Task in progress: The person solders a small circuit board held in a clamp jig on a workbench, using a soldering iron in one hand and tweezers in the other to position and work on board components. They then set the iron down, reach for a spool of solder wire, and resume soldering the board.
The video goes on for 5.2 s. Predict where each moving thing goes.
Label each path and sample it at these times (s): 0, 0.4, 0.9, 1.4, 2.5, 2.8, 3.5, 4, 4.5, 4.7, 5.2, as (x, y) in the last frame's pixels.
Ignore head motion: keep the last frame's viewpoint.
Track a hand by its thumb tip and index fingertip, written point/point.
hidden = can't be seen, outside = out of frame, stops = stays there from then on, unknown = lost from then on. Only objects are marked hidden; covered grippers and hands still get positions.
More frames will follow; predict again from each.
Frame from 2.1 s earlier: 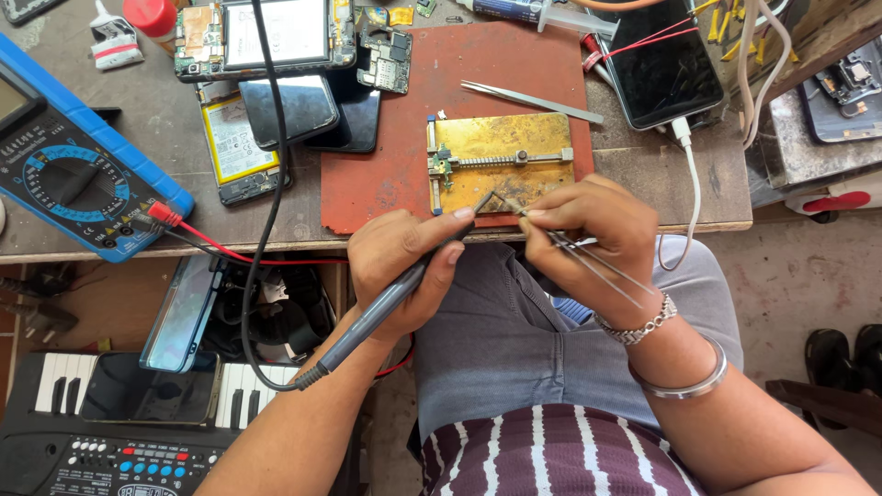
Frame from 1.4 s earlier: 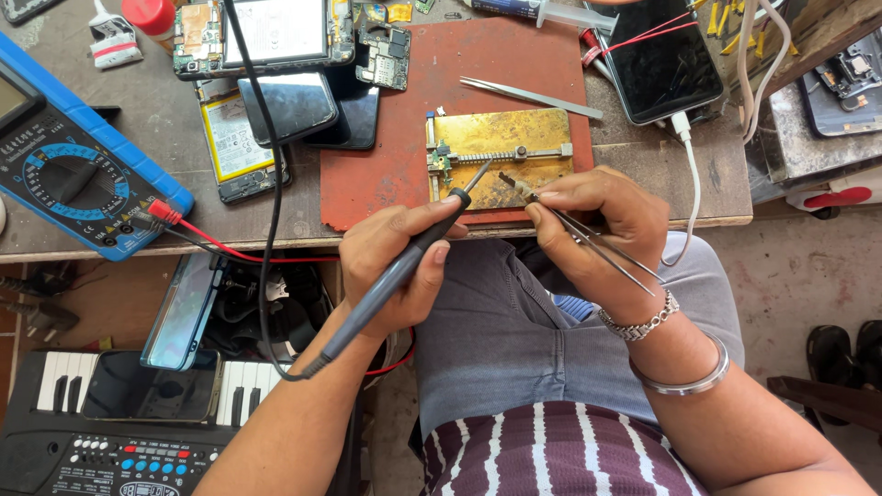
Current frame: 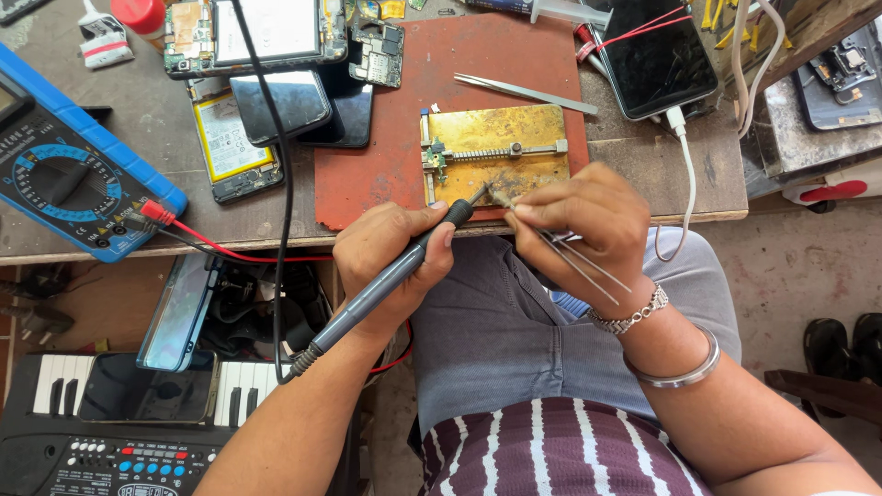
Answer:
left hand: (451, 225)/(442, 211) (440, 224)/(429, 217) (441, 229)/(429, 217) (441, 228)/(429, 216) (439, 225)/(428, 219) (439, 225)/(428, 218) (433, 228)/(425, 224) stops

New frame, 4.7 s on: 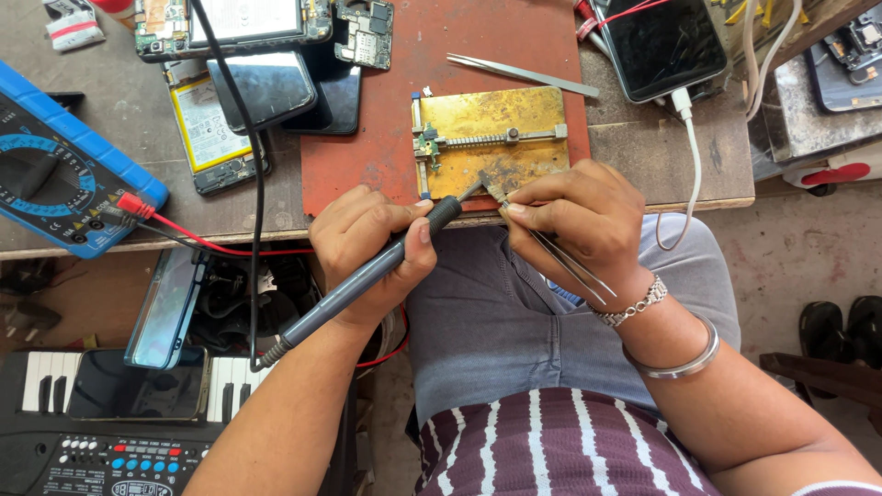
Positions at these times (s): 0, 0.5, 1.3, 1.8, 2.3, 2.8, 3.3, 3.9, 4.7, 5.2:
left hand: (430, 217)/(419, 216) (425, 215)/(418, 213) (425, 213)/(416, 220) (422, 211)/(408, 221) (424, 213)/(412, 222) (424, 213)/(412, 221) (425, 214)/(418, 214) (427, 230)/(423, 218) (432, 239)/(433, 217) (434, 240)/(434, 217)

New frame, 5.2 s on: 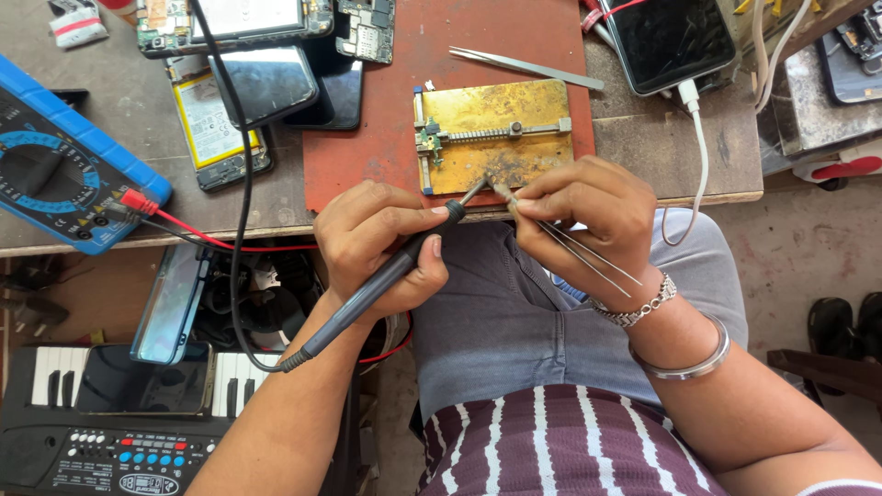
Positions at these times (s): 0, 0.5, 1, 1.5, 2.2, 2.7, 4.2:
metal tweezers: (565, 236) (568, 234) (570, 231) (572, 225) (579, 222) (580, 224) (579, 217)
left hand: (437, 235)/(437, 213) (443, 243)/(443, 218) (444, 246)/(448, 222) (443, 245)/(449, 224) (443, 245)/(444, 223) (443, 245)/(427, 228) (439, 236)/(420, 217)
right hand: (521, 210)/(532, 210) (519, 212)/(532, 209) (519, 208)/(535, 205) (519, 201)/(536, 199) (524, 199)/(540, 197) (524, 201)/(538, 200) (530, 194)/(544, 195)

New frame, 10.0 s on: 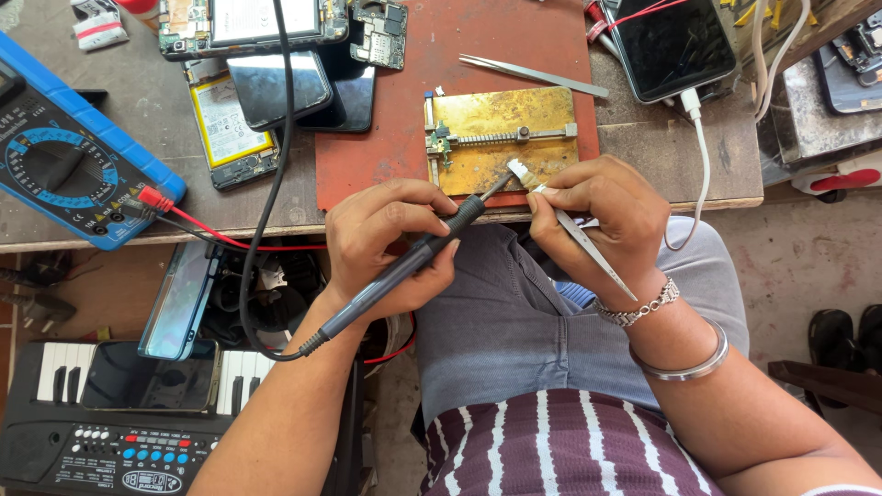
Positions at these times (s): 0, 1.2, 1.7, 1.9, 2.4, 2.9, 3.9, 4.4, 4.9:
left hand: (451, 239)/(437, 224) (449, 236)/(437, 230) (451, 237)/(437, 223) (452, 236)/(435, 224) (453, 237)/(435, 225) (452, 236)/(432, 222) (454, 232)/(416, 230) (450, 225)/(409, 236) (453, 223)/(407, 238)

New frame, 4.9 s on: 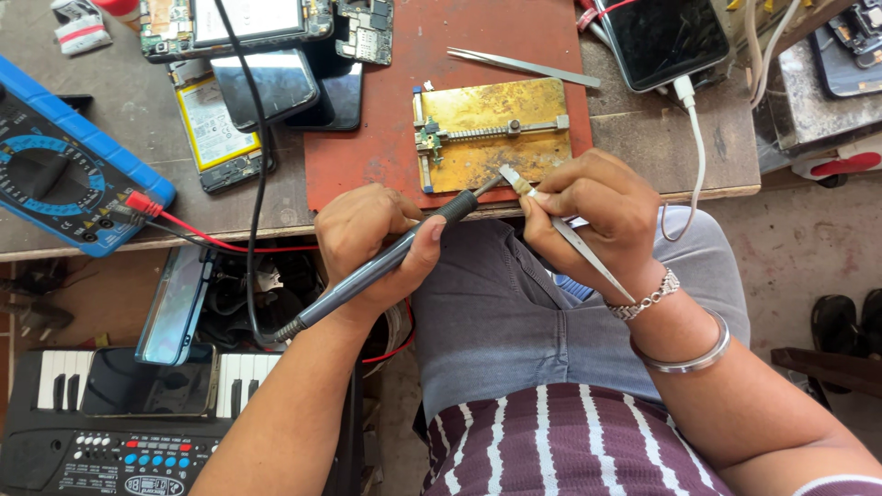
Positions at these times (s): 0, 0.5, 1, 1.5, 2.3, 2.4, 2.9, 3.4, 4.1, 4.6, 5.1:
left hand: (446, 219)/(400, 236) (446, 222)/(405, 235) (445, 227)/(407, 235) (444, 227)/(408, 236) (450, 231)/(415, 231) stops
right hand: (528, 199)/(553, 210) (532, 198)/(556, 205) (532, 200)/(554, 206) (532, 206)/(555, 215) (531, 196)/(548, 191) (528, 197)/(546, 197) (530, 211)/(542, 212) (531, 206)/(543, 208) stops

